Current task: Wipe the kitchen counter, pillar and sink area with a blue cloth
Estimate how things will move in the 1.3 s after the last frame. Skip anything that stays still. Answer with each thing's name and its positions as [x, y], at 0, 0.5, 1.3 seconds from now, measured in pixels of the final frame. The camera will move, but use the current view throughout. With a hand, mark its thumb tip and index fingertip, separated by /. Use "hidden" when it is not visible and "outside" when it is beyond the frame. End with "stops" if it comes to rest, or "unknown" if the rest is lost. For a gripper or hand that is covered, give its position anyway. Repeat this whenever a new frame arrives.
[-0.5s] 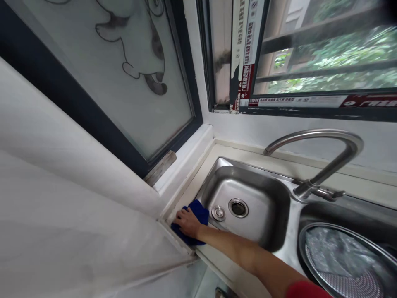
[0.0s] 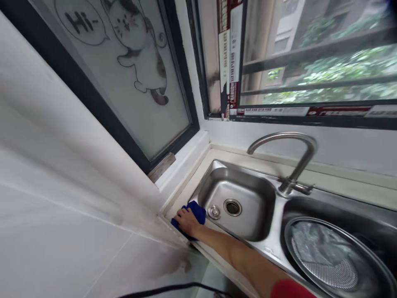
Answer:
blue cloth: [190, 219] [212, 241] [215, 234]
right hand: [179, 225]/[176, 221] [205, 236]/[196, 229] [370, 297]/[359, 294]

